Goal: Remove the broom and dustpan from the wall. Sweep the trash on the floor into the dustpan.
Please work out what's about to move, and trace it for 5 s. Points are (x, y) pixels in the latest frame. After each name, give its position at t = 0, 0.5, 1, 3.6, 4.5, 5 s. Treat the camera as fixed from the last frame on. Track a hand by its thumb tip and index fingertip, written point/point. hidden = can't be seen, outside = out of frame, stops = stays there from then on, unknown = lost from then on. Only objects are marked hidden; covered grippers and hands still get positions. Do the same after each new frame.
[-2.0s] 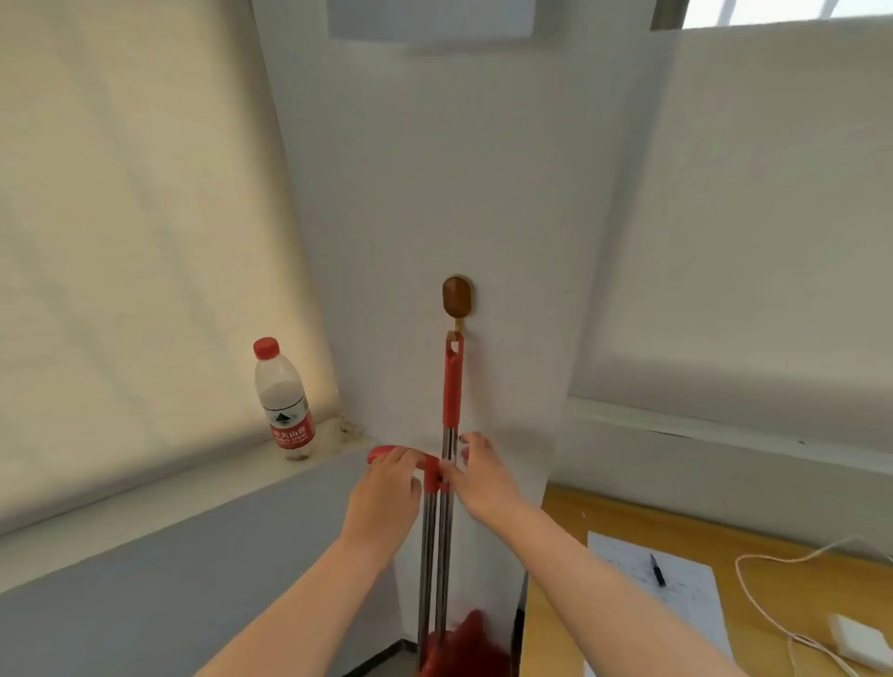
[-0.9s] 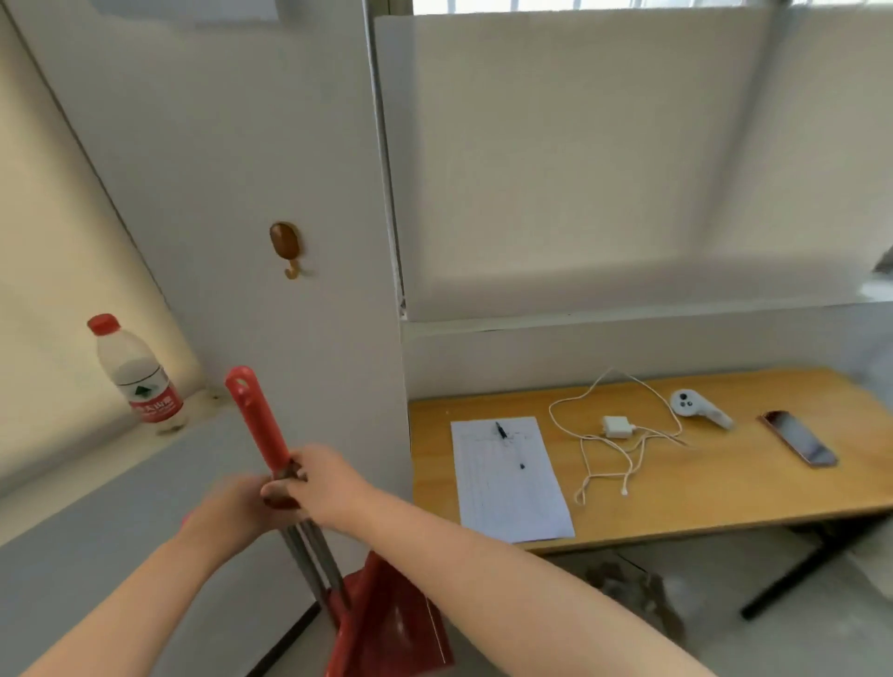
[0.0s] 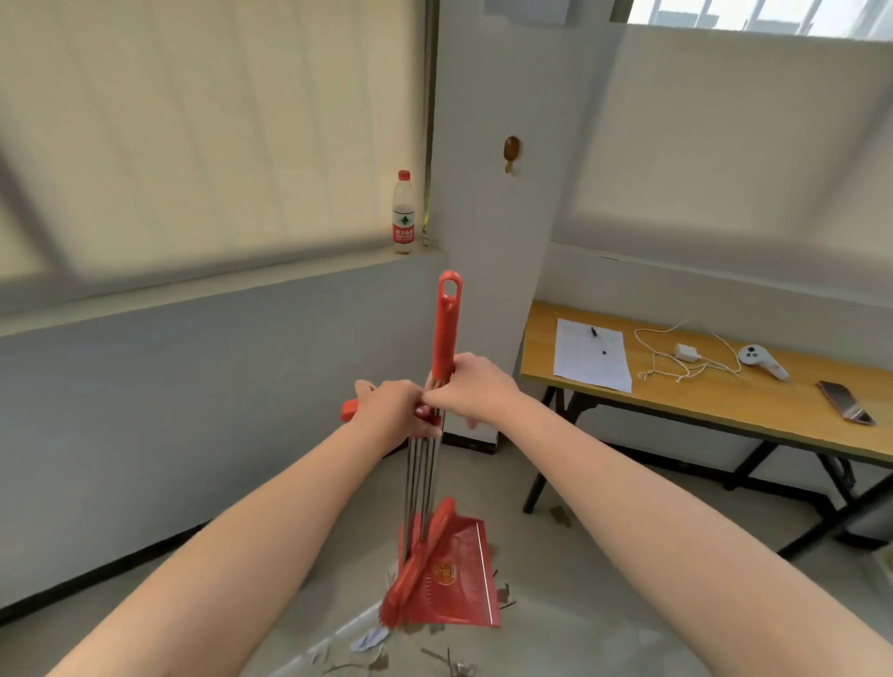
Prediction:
red broom with metal handle: (433, 454) outside outside (488, 601) outside outside
red long-handled dustpan: (453, 572) outside outside outside outside outside
pile of white paper strips and cardboard scraps: (405, 642) (405, 642) (405, 642) (405, 642) outside outside
left hand: (443, 423)/(426, 418) (401, 654)/(377, 625) outside outside outside outside
right hand: (423, 396)/(430, 397) (388, 642)/(384, 637) outside (505, 649)/(501, 651) outside outside

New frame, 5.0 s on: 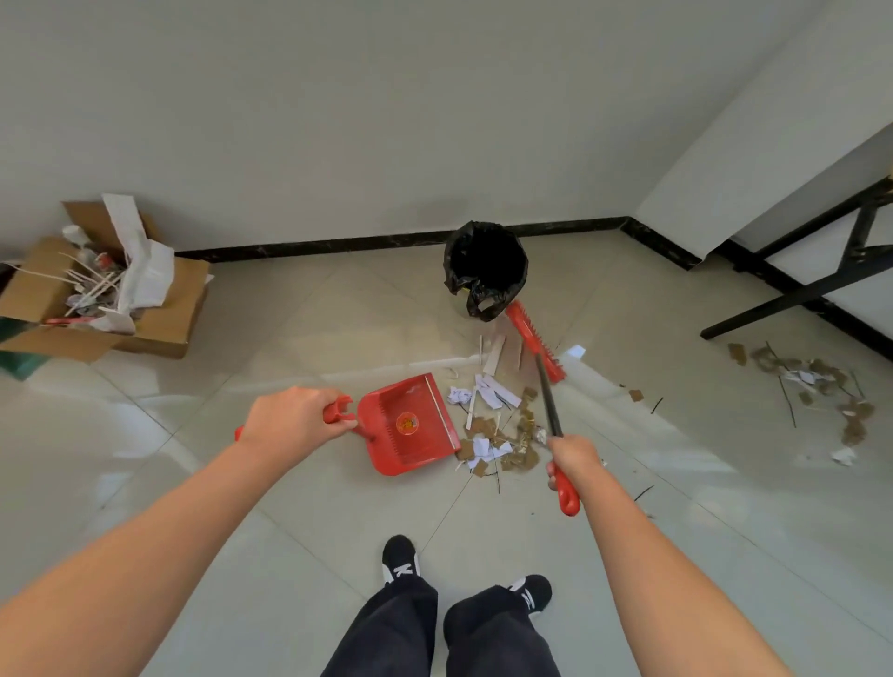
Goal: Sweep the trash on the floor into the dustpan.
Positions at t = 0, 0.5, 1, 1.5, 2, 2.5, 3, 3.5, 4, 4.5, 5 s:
red broom with metal handle: (546, 388) (544, 476) (645, 482) (807, 457) (802, 408) (701, 486) (758, 497) (688, 516) (709, 507) (751, 443) (690, 496)
red long-handled dustpan: (406, 423) (403, 443) (422, 441) (626, 383) (681, 348) (631, 330) (600, 322) (601, 329) (598, 332) (620, 321) (624, 318)
pile of white paper strips and cardboard scraps: (495, 426) (504, 453) (507, 464) (507, 464) (507, 464) (507, 464) (507, 464) (507, 464) (516, 459) (503, 467) (503, 467)
left hand: (358, 412)/(347, 401) (341, 427)/(328, 418) (394, 385)/(376, 371) (580, 341)/(558, 327) (645, 318)/(629, 309) (600, 286)/(587, 282) (606, 279)/(590, 275) (602, 278)/(588, 271) (597, 273)/(581, 263) (594, 273)/(583, 258) (604, 271)/(587, 256)
right hand: (556, 450)/(551, 459) (621, 566)/(612, 549) (710, 586)/(714, 598) (829, 518)/(837, 523) (818, 460)/(811, 463) (741, 580)/(715, 569) (771, 592)/(753, 585) (671, 563)/(661, 570) (749, 609)/(749, 610) (759, 498)/(744, 498) (739, 590)/(721, 569)

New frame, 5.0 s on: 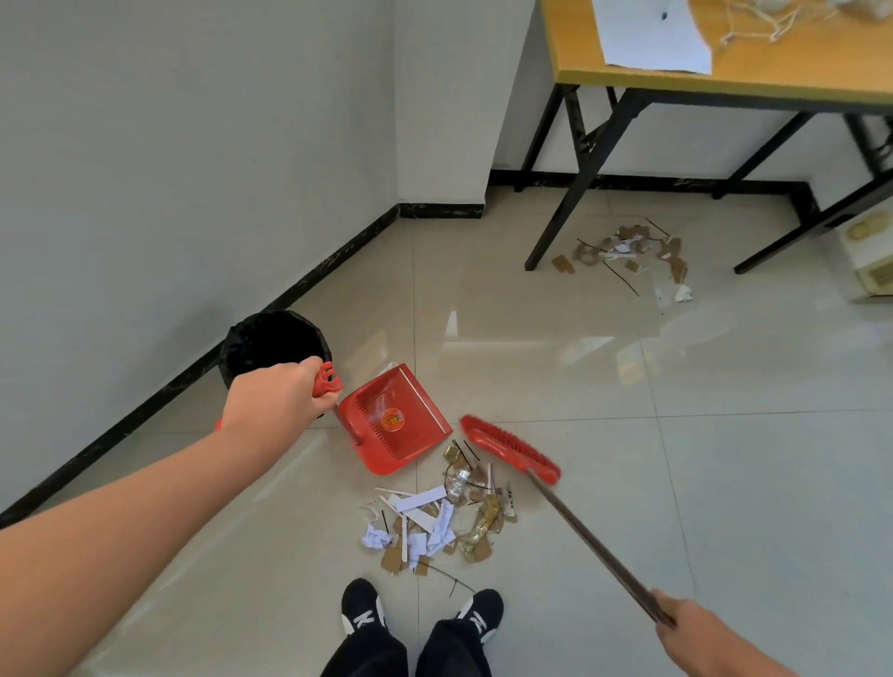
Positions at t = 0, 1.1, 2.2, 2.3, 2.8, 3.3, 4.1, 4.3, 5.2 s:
red broom with metal handle: (575, 523) (486, 455) (342, 531) (382, 539) (512, 550) (611, 540) (876, 346) outside (880, 170)
red long-handled dustpan: (392, 419) (239, 591) outside outside outside (446, 597) (820, 364) (841, 330) (794, 175)
left hand: (335, 383)/(303, 384) outside outside outside outside (370, 558)/(336, 562) (769, 308)/(742, 311) (803, 286)/(777, 289) (761, 177)/(745, 183)
right hand: (659, 617)/(637, 586) (552, 513)/(545, 508) (474, 552)/(428, 518) (512, 555)/(471, 526) (666, 633)/(630, 584) (693, 664)/(665, 627) outside/(892, 426) outside outside

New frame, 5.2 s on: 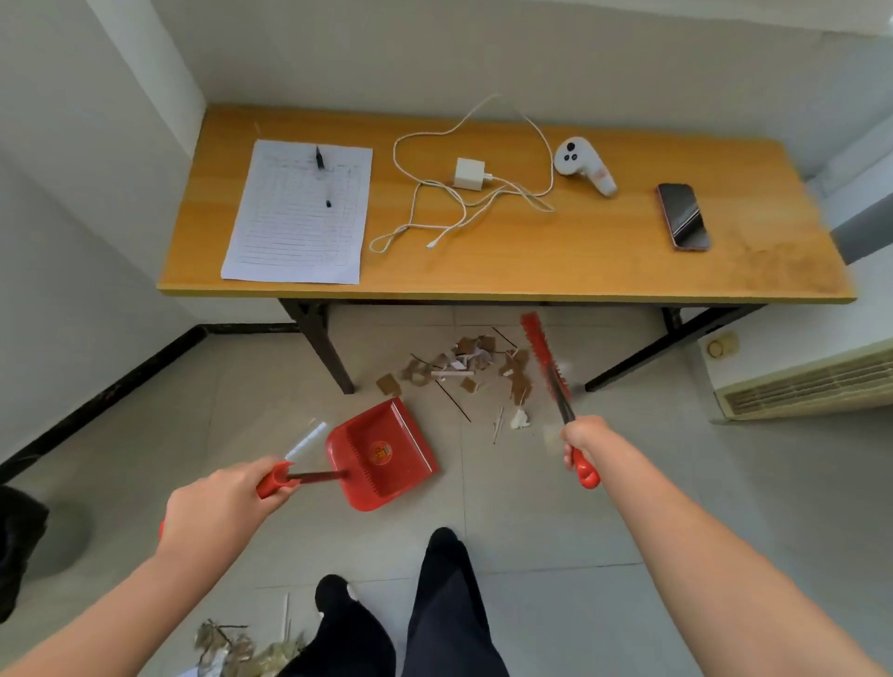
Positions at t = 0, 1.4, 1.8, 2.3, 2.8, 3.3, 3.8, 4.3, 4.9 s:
red broom with metal handle: (560, 398) (313, 615) outside (213, 508) (230, 601) outside (152, 438) (191, 549) outside
red long-handled dustpan: (380, 452) (43, 634) outside outside outside outside outside outside outside
pile of brown cardboard scraps and twigs: (465, 364) (284, 541) (244, 636) (244, 636) (278, 608) (292, 626) stops
left hand: (298, 480)/(287, 481) outside outside outside outside outside outside outside outside
right hand: (578, 444)/(569, 446) outside outside (237, 568)/(242, 526) outside/(277, 631) outside (192, 479)/(192, 440) (245, 615)/(239, 565) outside

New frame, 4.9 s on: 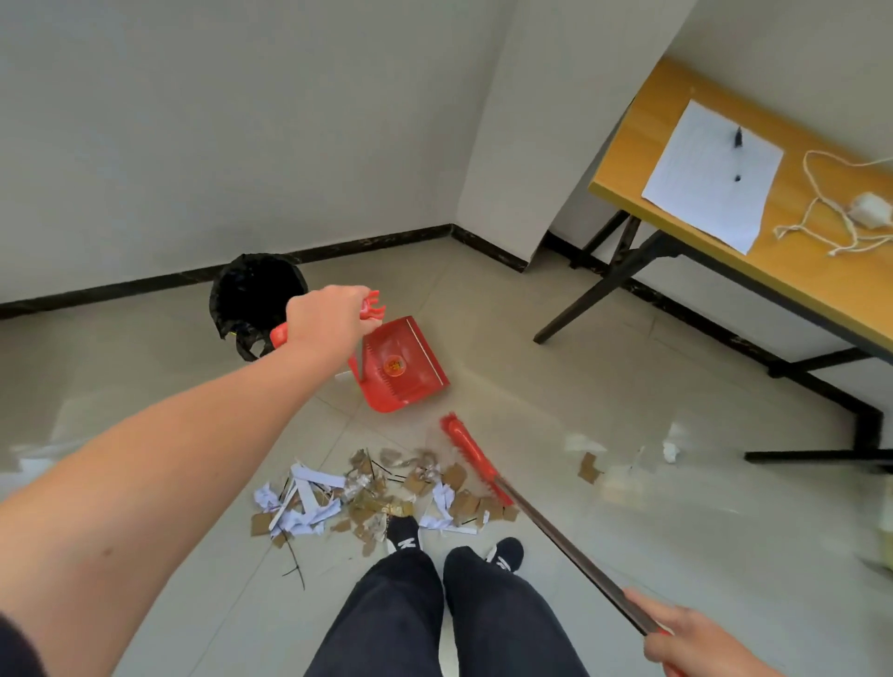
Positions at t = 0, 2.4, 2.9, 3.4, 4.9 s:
red broom with metal handle: (551, 532) (384, 648) (477, 665) (408, 664) (233, 651)
red long-handled dustpan: (395, 366) (195, 537) (155, 557) (112, 526) (19, 535)
pile of white paper strips and cardboard scraps: (328, 500) (296, 539) (288, 547) (288, 547) (219, 539)
pile of brown cardboard scraps and twigs: (444, 500) (372, 548) (363, 554) (363, 554) (278, 550)
left hand: (377, 314)/(357, 310) (65, 488)/(52, 466) outside outside outside
right hand: (660, 659)/(619, 610) outside outside outside outside

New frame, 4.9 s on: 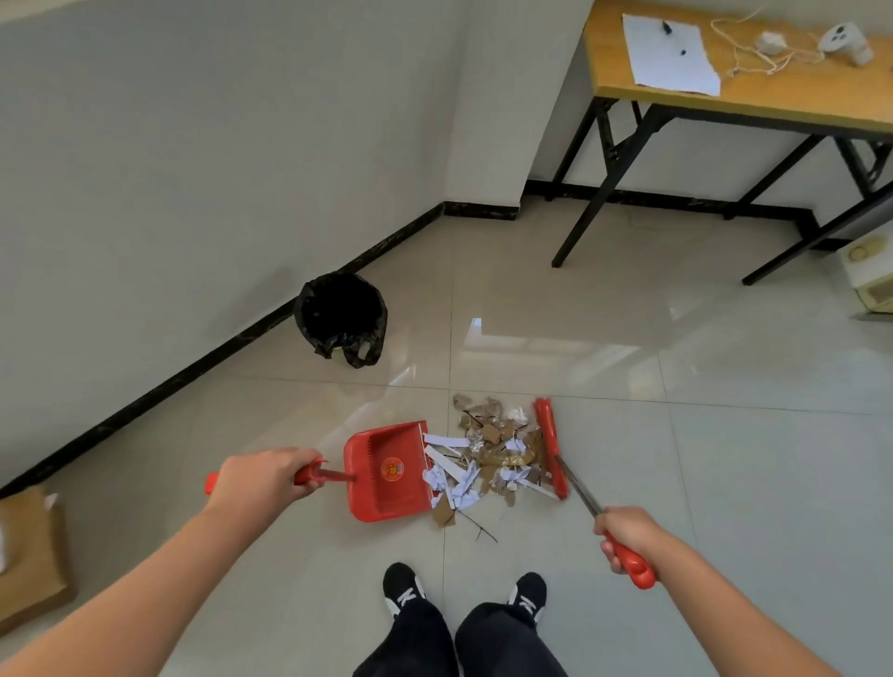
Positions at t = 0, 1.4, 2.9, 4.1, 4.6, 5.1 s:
red broom with metal handle: (576, 483) (532, 424) (440, 282) (403, 516) (220, 510) (423, 519)
red long-handled dustpan: (389, 470) (354, 448) (317, 431) (153, 589) (104, 647) outside
pile of white paper strips and cardboard scraps: (472, 463) (465, 456) (462, 493) stops
pile of brown cardboard scraps and twigs: (515, 454) (507, 449) (512, 488) stops
left hand: (323, 469)/(321, 461) (230, 473)/(228, 447) (264, 483)/(248, 464) outside unknown
right hand: (608, 541)/(601, 535) (588, 477)/(564, 444) (473, 293)/(472, 293) (534, 576)/(481, 535) (311, 517)/(276, 498) (540, 523)/(494, 506)

